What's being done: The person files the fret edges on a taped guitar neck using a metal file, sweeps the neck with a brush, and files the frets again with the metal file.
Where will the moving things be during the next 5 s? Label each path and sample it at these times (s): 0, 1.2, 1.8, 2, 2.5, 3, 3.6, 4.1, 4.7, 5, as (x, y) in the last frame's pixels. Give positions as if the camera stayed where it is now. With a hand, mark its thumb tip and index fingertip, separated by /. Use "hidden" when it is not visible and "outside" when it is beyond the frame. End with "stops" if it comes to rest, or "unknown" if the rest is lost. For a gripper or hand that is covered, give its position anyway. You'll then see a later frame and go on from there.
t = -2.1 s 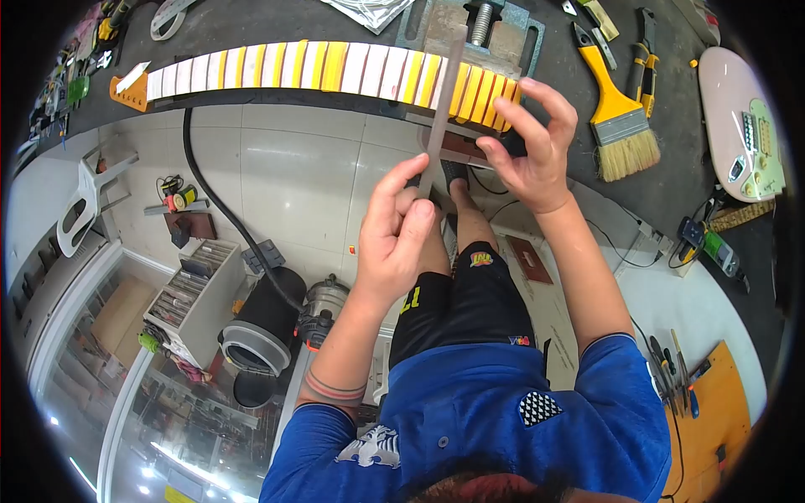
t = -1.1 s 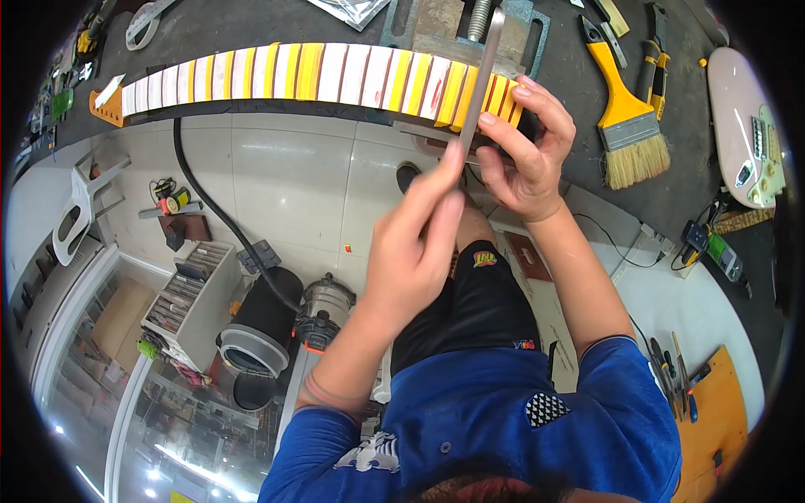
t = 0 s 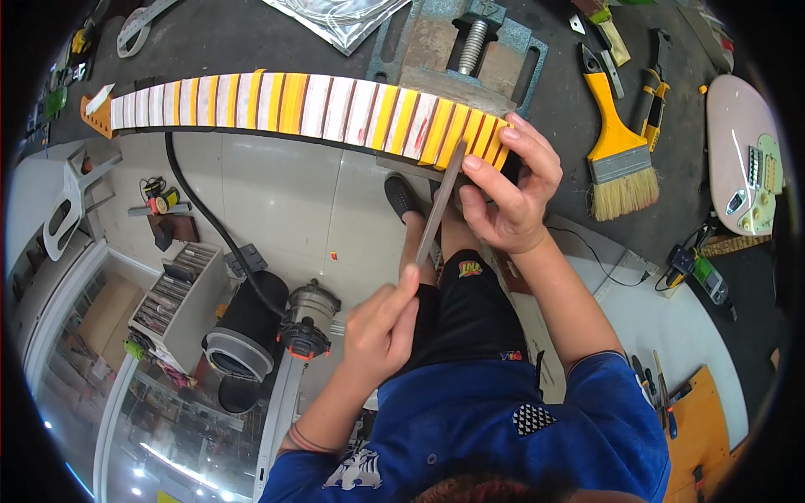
metal file with wooden handle: (430, 229) (476, 109) (463, 144) (444, 193) (454, 164) (465, 135) (462, 145) (416, 237) (468, 132) (444, 197)
left hand: (406, 295)/(414, 258) (448, 211)/(456, 154) (434, 245)/(439, 200) (422, 270)/(428, 230) (427, 253)/(434, 211) (441, 235)/(447, 188) (436, 242)/(441, 199) (403, 298)/(397, 273) (445, 213)/(451, 161) (421, 274)/(423, 240)

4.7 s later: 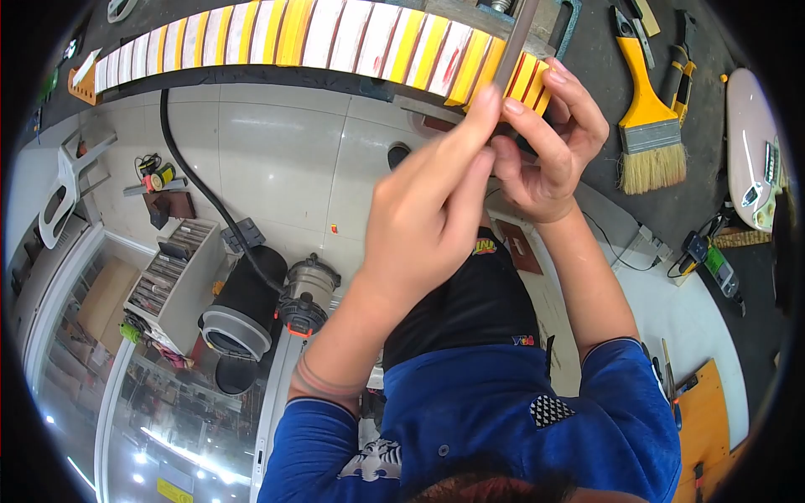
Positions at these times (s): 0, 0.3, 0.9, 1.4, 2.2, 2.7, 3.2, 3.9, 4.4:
metal file with wooden handle: (507, 69) (470, 150) (438, 203) (464, 166) (466, 157) (453, 188) (450, 193) (464, 152) (510, 56)
left hand: (476, 164)/(487, 100) (439, 241)/(447, 198) (418, 275)/(414, 243) (431, 251)/(434, 205) (431, 254)/(441, 206) (432, 265)/(440, 219) (434, 270)/(441, 222) (432, 253)/(449, 212) (468, 168)/(500, 105)

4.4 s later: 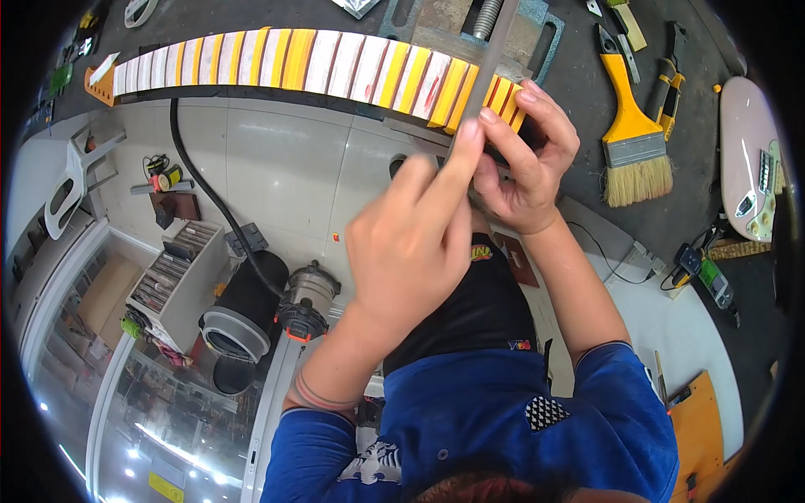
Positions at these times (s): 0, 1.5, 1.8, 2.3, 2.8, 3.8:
metal file with wooden handle: (484, 82) (465, 122) (481, 82) (485, 66) (486, 67) (471, 109)
left hand: (447, 183)/(474, 127) (434, 229)/(449, 183) (455, 188)/(473, 129) (450, 178)/(470, 121) (459, 170)/(479, 110) (441, 205)/(456, 155)

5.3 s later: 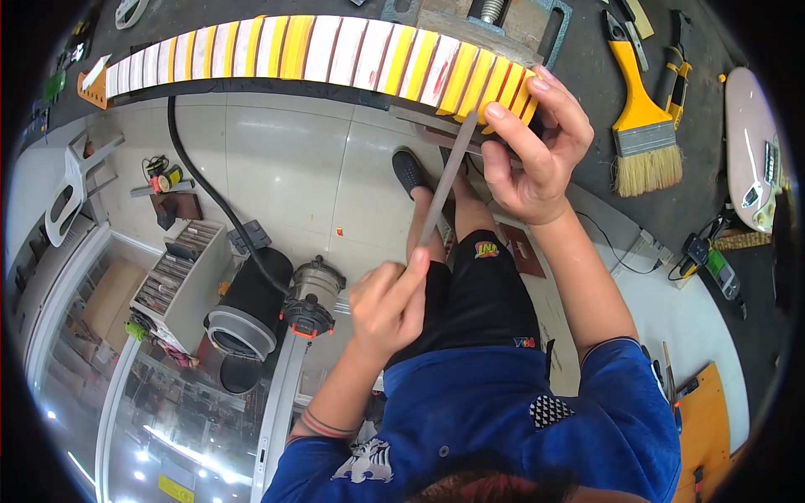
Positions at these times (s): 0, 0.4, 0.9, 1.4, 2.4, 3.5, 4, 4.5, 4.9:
metal file with wooden handle: (438, 204) (439, 206) (444, 190) (440, 192) (446, 178) (484, 92) (432, 212) (488, 82) (472, 119)
left hand: (417, 275)/(426, 247) (416, 273)/(427, 245) (411, 263)/(426, 231) (412, 259)/(426, 225) (422, 257)/(430, 227) (454, 187)/(473, 135) (413, 274)/(417, 252) (457, 179)/(476, 127) (440, 212)/(455, 169)
right hand: (493, 134)/(486, 110) (497, 137)/(481, 127) stops

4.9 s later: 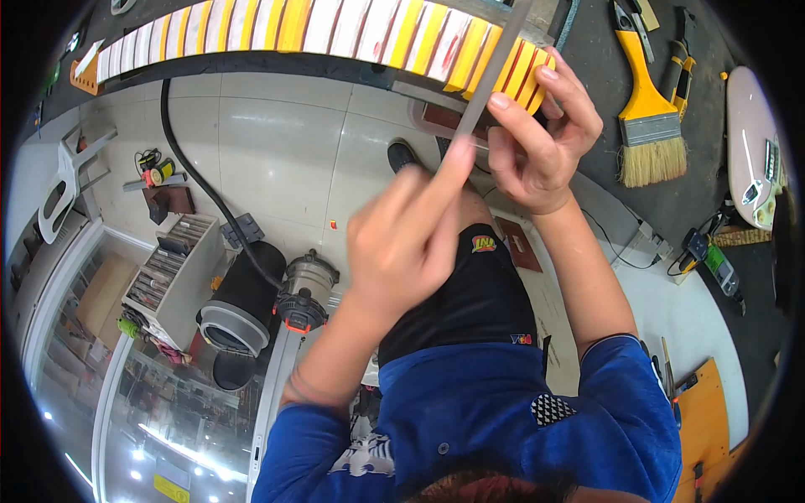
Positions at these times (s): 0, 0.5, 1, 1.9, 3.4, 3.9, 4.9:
metal file with wooden handle: (481, 98) (438, 205) (473, 119) (455, 160) (451, 175) (450, 177) (469, 138)
left hand: (444, 197)/(463, 148) (414, 271)/(423, 244) (432, 224)/(453, 176) (417, 255)/(435, 211) (420, 263)/(422, 216) (412, 266)/(423, 222) (436, 235)/(448, 177)
right hand: (494, 116)/(486, 106) (496, 115)/(486, 105) (502, 119)/(491, 99) (496, 123)/(490, 95) (499, 117)/(491, 91) stops

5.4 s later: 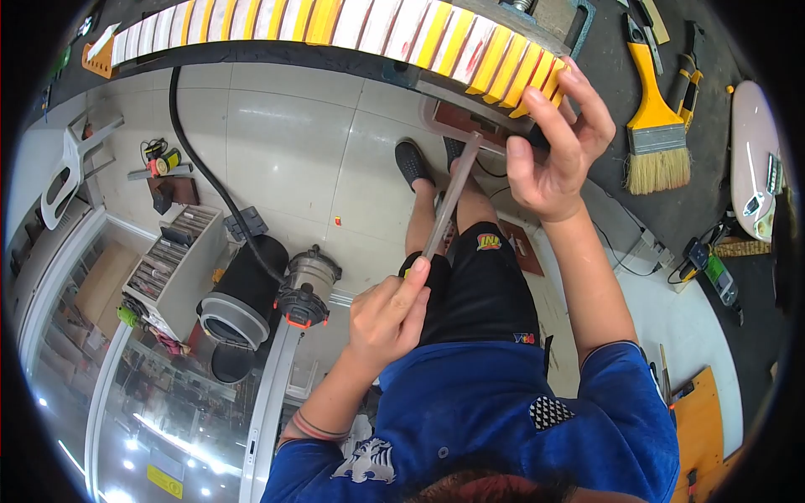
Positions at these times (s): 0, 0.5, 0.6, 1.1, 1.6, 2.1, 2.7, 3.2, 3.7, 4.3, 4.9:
metal file with wooden handle: (444, 218) (378, 222) (360, 240) (292, 361) (295, 422) outside outside outside outside (220, 241) (475, 155)
yellow-handled paintbrush: (654, 112) (648, 106) (671, 104) (380, 382) outside outside hidden hidden hidden (656, 92) (678, 123)
left hand: (416, 285)/(420, 254) (375, 283)/(368, 254) (362, 295)/(363, 275) (290, 387)/(314, 364) (289, 449)/(284, 396) outside outside outside outside/(335, 502) (256, 338)/(225, 268) (447, 236)/(446, 177)
right hand: (517, 129)/(525, 89) (643, 93)/(662, 83) (666, 91)/(680, 90) (418, 379)/(374, 377) outside unknown

